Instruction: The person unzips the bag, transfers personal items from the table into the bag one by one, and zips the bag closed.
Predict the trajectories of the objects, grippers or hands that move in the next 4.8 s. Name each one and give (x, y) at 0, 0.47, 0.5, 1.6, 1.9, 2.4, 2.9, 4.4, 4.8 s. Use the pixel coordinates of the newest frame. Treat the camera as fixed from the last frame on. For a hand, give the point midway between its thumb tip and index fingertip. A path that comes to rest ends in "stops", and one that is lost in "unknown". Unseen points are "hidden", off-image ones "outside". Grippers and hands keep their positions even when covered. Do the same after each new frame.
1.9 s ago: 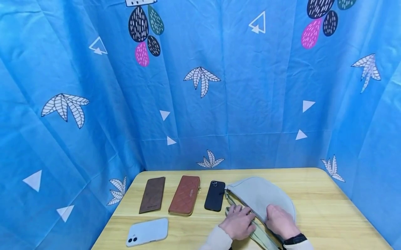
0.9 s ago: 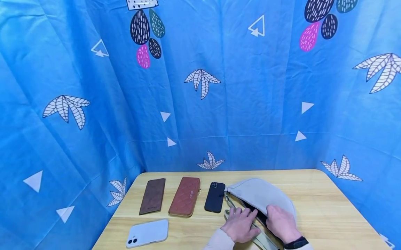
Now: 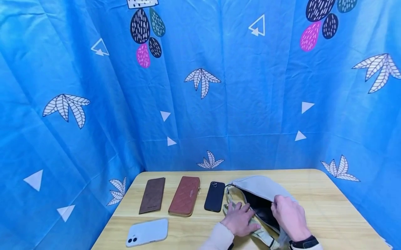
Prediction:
left hand: (257, 220) (255, 219) (254, 219) (178, 185) (172, 191) (172, 197) (172, 198) (175, 205) (175, 204)

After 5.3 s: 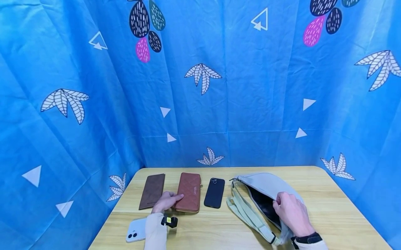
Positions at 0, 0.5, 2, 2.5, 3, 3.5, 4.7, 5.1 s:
reddish-brown zip wallet: (189, 192) (190, 191) (191, 187) (193, 186) (195, 185) (197, 184) (207, 186) (210, 187)
left hand: (178, 198) (179, 196) (181, 190) (183, 189) (185, 188) (188, 187) (197, 187) (200, 189)

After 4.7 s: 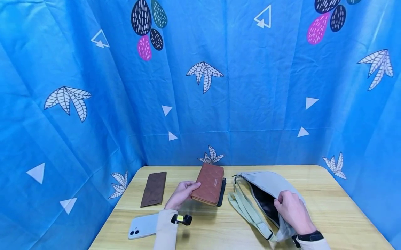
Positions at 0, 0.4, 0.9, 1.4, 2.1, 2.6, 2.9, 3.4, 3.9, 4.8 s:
reddish-brown zip wallet: (208, 184) (211, 185) (215, 188) (221, 191) (233, 199) (240, 201) (243, 200) (248, 202) (252, 204) (252, 203)
left hand: (198, 186) (201, 187) (205, 189) (211, 191) (224, 198) (230, 200) (233, 201) (238, 203) (242, 206) (243, 205)
right hand: (277, 204) (277, 205) (276, 205) (276, 206) (275, 206) (274, 205) (273, 205) (270, 207) (269, 209) (265, 216)

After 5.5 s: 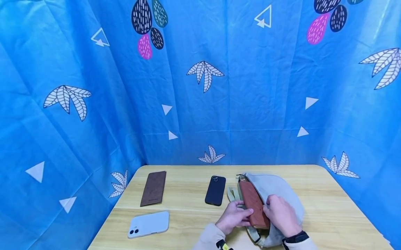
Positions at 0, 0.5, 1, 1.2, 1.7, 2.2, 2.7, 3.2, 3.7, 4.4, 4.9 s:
left hand: (248, 208) (251, 210) (254, 211) (254, 210) (255, 210) (257, 209) (259, 208) (261, 207) stops

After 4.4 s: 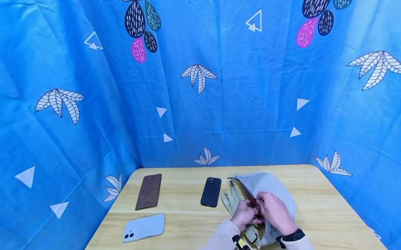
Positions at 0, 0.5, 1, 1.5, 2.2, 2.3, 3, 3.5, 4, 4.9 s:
reddish-brown zip wallet: (253, 202) (253, 202) (251, 202) (252, 201) (263, 204) stops
left hand: (258, 207) (258, 208) (256, 209) (257, 210) (254, 210) (253, 209) (219, 193) (188, 181) (167, 177) (142, 183)
right hand: (257, 205) (255, 203) (255, 202) (255, 202) (258, 201) (258, 201) (261, 200) (264, 198) (267, 198) (270, 198)

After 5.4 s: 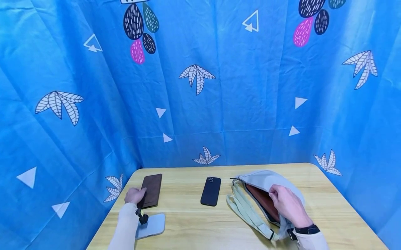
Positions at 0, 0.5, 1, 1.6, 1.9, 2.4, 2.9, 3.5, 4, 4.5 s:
dark brown slim wallet: (150, 191) (151, 192) (151, 192) (153, 191) (155, 191) (156, 189) (158, 187) (165, 183) (168, 182) (172, 182)
left hand: (138, 191) (141, 194) (140, 195) (140, 195) (142, 194) (145, 192) (147, 189) (154, 186) (158, 183) (162, 183)

